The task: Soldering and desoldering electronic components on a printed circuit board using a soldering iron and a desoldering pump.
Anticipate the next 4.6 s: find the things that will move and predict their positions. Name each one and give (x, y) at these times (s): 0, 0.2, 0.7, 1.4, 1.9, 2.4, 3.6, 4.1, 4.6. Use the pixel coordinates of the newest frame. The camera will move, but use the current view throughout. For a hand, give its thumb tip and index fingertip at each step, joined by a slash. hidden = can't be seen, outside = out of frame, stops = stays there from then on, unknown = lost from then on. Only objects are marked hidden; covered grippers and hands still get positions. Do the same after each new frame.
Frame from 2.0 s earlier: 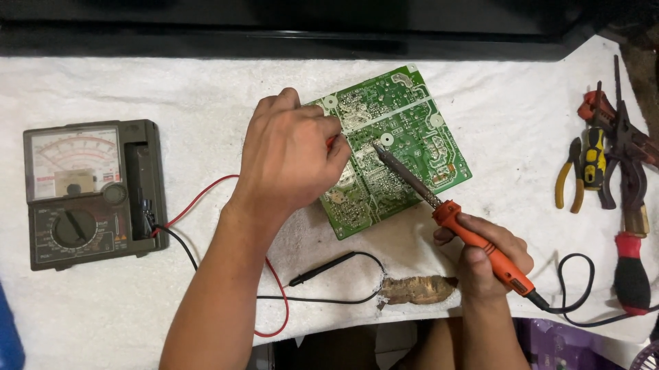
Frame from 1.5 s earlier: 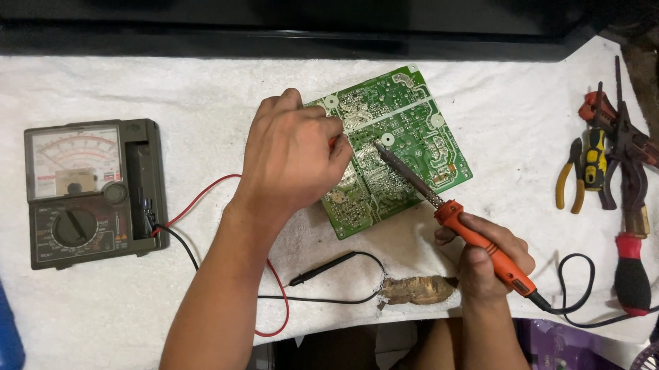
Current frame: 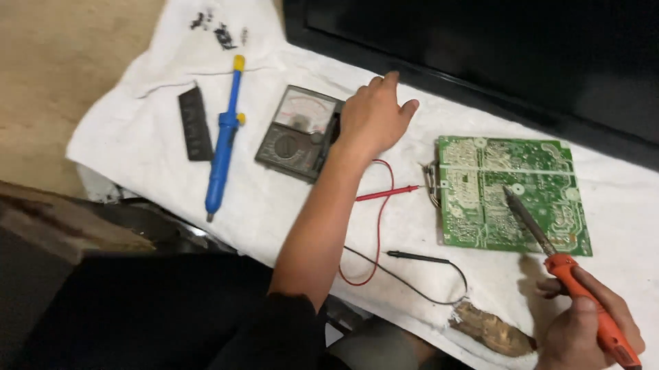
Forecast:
orange-handled soldering iron: (569, 277) (567, 277) outside outside (599, 280) (595, 285) (558, 257) (558, 259) (554, 262)
blue desoldering pump with yellow plunger: (223, 152) (223, 152) (257, 170) (382, 362) (478, 87) (475, 91) (481, 95) stops
left hand: (406, 102)/(389, 84) (287, 110)/(270, 91) (275, 193)/(258, 163) outside/(415, 350) (453, 64)/(474, 60) (441, 69)/(475, 87) (463, 70)/(476, 76) stops
right hand: (574, 294)/(573, 266) (563, 278)/(568, 266) outside outside (624, 304)/(607, 274) (625, 311)/(606, 291) (572, 282)/(565, 260) (573, 283)/(566, 262) (563, 285)/(561, 266)

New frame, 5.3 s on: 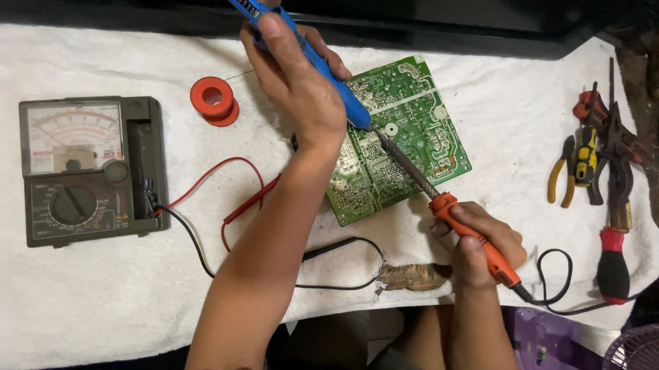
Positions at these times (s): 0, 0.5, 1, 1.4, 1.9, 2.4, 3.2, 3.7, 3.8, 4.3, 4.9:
orange-handled soldering iron: (452, 215) (460, 209) (459, 211) (456, 208) (456, 210) (564, 250) (543, 197) (479, 199) (479, 194) (469, 195) (458, 192)
blue desoldering pump with yellow plunger: (309, 56) (310, 55) (312, 55) (324, 62) (322, 65) (353, 347) (339, 280) (275, 38) (279, 32) (295, 37) (298, 35)
left hand: (267, 23)/(287, 10) (269, 24)/(286, 4) (268, 29)/outside (288, 33)/(300, 22) (287, 39)/(299, 23) outside/(369, 318) (392, 345)/(344, 244) (219, 19)/(259, 2) (221, 15)/(261, 7) (259, 7)/outside (257, 5)/outside
right hand: (465, 237)/(457, 214) (480, 233)/(468, 204) (477, 233)/(466, 205) (474, 230)/(463, 203) (476, 233)/(466, 204) (615, 297)/(574, 241) (583, 238)/(543, 188) (505, 213)/(492, 194) (505, 211)/(491, 194) (492, 210)/(481, 192) (479, 210)/(471, 189)

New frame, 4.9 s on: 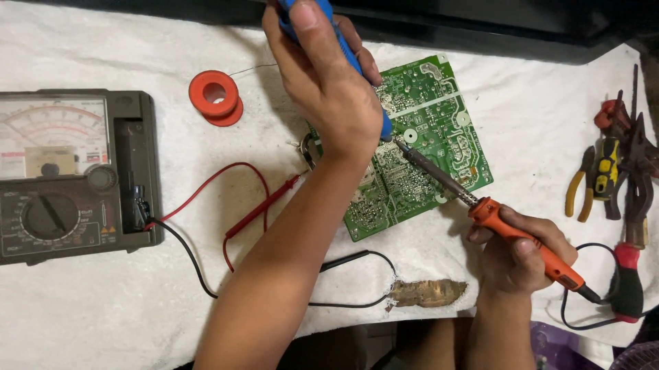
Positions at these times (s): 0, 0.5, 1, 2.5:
left hand: (300, 11)/outside (302, 11)/(323, 4) (304, 11)/outside (312, 12)/outside

